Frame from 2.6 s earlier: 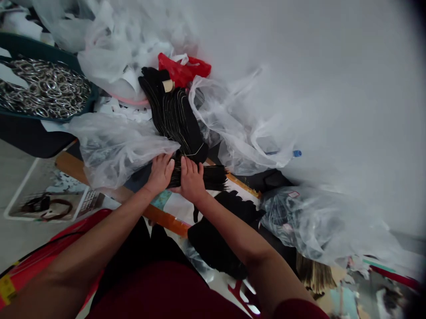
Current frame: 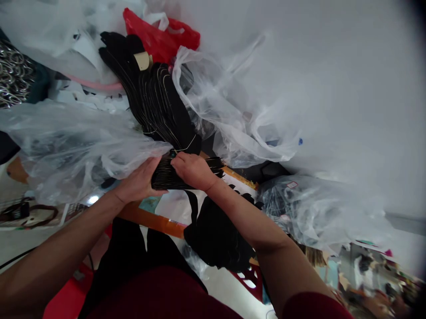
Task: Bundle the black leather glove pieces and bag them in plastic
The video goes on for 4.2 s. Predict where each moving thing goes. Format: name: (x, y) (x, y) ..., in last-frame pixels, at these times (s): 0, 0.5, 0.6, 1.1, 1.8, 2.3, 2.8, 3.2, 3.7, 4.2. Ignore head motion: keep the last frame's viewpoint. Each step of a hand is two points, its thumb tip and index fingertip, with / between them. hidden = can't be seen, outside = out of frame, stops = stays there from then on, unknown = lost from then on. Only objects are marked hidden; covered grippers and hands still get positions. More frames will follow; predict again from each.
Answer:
right hand: (174, 166)/(174, 166) (169, 166)/(167, 162) (166, 170)/(167, 155) (163, 182)/(170, 155) (158, 187)/(171, 157) (170, 192)/(177, 165) (184, 184)/(188, 155) (187, 182)/(188, 160) (185, 183)/(186, 160) (183, 180)/(186, 159)

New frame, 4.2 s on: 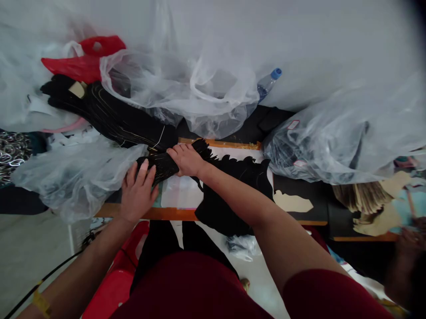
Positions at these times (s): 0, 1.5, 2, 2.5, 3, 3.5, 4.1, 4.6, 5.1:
left hand: (156, 186)/(157, 165) (159, 186)/(151, 169) (158, 184)/(146, 165) (158, 183)/(152, 170) (159, 183)/(155, 171) (158, 182)/(155, 172) (156, 183)/(154, 173) (157, 184)/(156, 170) (156, 181)/(147, 159)

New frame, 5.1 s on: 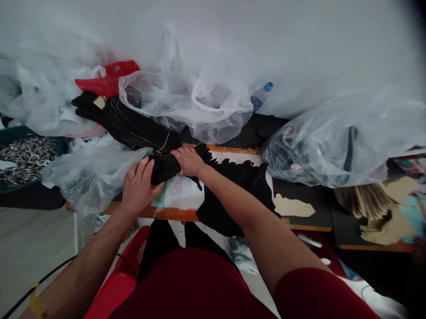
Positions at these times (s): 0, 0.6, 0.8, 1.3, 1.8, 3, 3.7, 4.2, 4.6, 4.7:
left hand: (161, 181)/(154, 161) (161, 181)/(149, 158) (164, 181)/(150, 159) (167, 181)/(150, 160) stops
right hand: (177, 173)/(172, 153) (177, 175)/(172, 152) (173, 180)/(172, 153) (164, 165)/(167, 162) (165, 164)/(167, 162) (158, 164)/(160, 165) (161, 160)/(161, 146) (159, 154)/(161, 140) (162, 158)/(166, 144) (161, 158)/(164, 144)

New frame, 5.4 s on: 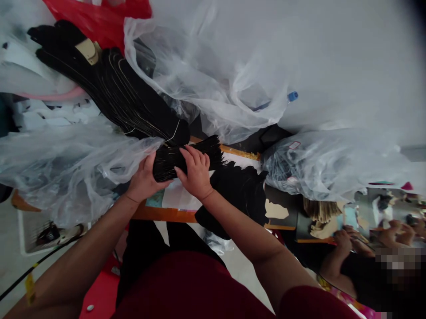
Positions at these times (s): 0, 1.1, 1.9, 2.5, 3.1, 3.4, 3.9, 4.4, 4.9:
right hand: (175, 167)/(177, 150) (176, 171)/(175, 172) (177, 177)/(169, 174) (172, 177)/(167, 177) (175, 179)/(170, 171) (177, 188)/(170, 172) (173, 188)/(171, 172) (180, 171)/(175, 148) (177, 172)/(175, 150)

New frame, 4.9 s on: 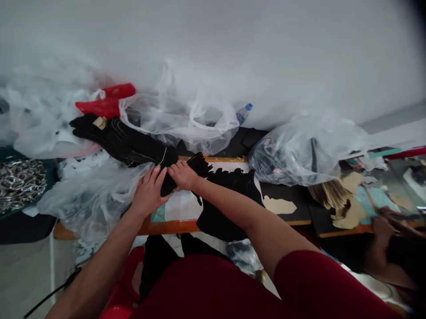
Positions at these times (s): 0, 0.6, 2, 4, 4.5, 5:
stack of black leather glove pieces: (178, 175) (176, 176) (180, 170) (147, 205) (160, 192) (160, 194)
left hand: (168, 192)/(164, 170) (165, 189)/(161, 172) (177, 185)/(172, 169) (130, 205)/(129, 208) (96, 195)/(107, 191) unknown
right hand: (173, 188)/(168, 170) (192, 171)/(184, 162) (175, 187)/(166, 166) (145, 226)/(131, 199) (159, 210)/(149, 191) (156, 210)/(150, 192)

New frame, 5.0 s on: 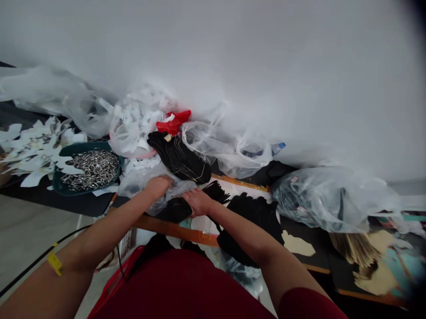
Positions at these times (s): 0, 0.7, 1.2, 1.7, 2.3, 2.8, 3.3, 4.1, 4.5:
stack of black leather glove pieces: (192, 203) (211, 208) (240, 228) (264, 240) (220, 220) (211, 214) (212, 206) (215, 192) (198, 219)
thin rubber band: hidden (172, 176) hidden hidden hidden hidden hidden (224, 201) (205, 218)
right hand: (187, 216)/(184, 199) (216, 229)/(214, 197) (254, 250)/(236, 225) (278, 247)/(257, 224) (219, 232)/(227, 215) (211, 223)/(217, 207) unknown

